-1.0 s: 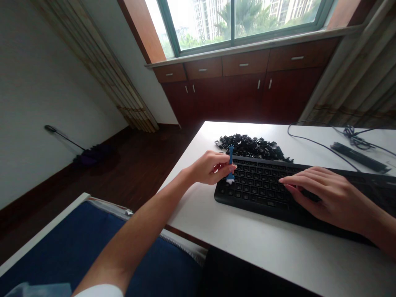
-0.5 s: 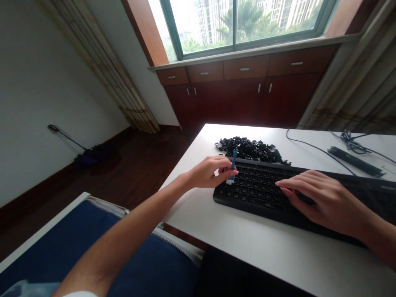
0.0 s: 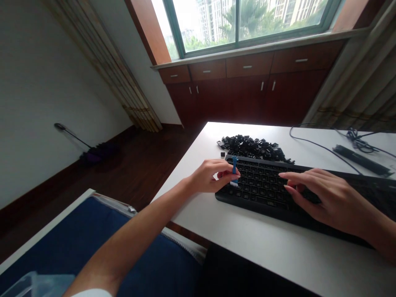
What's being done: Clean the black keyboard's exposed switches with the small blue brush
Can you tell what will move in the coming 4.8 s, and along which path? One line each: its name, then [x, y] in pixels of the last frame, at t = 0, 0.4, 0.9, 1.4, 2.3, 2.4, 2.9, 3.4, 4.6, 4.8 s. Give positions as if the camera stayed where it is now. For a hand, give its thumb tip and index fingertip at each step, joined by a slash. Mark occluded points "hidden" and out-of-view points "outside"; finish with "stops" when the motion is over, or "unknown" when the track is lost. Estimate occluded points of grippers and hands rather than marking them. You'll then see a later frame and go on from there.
small blue brush: [235, 171] [228, 165] [226, 169] [227, 162] [236, 161] [248, 158] [285, 169] [321, 173] [312, 157] [302, 162]
left hand: [237, 179]/[239, 177] [232, 174]/[233, 172] [231, 176]/[233, 175] [231, 170]/[233, 167] [235, 165]/[241, 161] [241, 162]/[250, 157] [266, 168]/[289, 166] [245, 157]/[249, 157] [246, 153]/[249, 161] [251, 145]/[254, 156]
right hand: [293, 193]/[283, 176] [293, 192]/[283, 176] [293, 193]/[282, 176] [292, 193]/[281, 176] [294, 185]/[288, 169] [294, 186]/[287, 170] [299, 181]/[302, 169] [348, 174]/[325, 171] [320, 146]/[316, 155] [317, 148]/[307, 158]

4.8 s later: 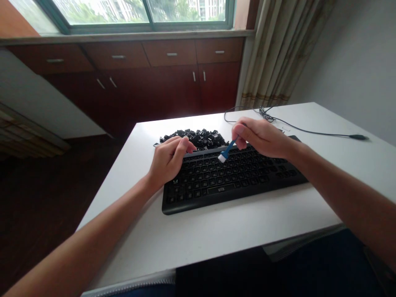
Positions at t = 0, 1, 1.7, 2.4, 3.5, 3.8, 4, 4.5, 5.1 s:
small blue brush: [231, 145] hidden [262, 159] hidden [260, 160] [256, 179] [256, 181] [238, 185] [226, 179]
left hand: [185, 141]/[194, 152] [190, 158]/[192, 166] [191, 158]/[192, 167] [191, 159]/[190, 169] [191, 161]/[190, 170] [191, 161]/[191, 169] [192, 161]/[190, 170] [193, 160]/[185, 172] [193, 161]/[188, 173]
right hand: [238, 129]/[235, 140] [241, 176]/[258, 179] [251, 153]/[255, 156] [236, 173]/[250, 180] [253, 147]/[258, 160] [238, 165]/[251, 176] [240, 172]/[253, 182] [233, 181]/[234, 186] [230, 184]/[232, 196]

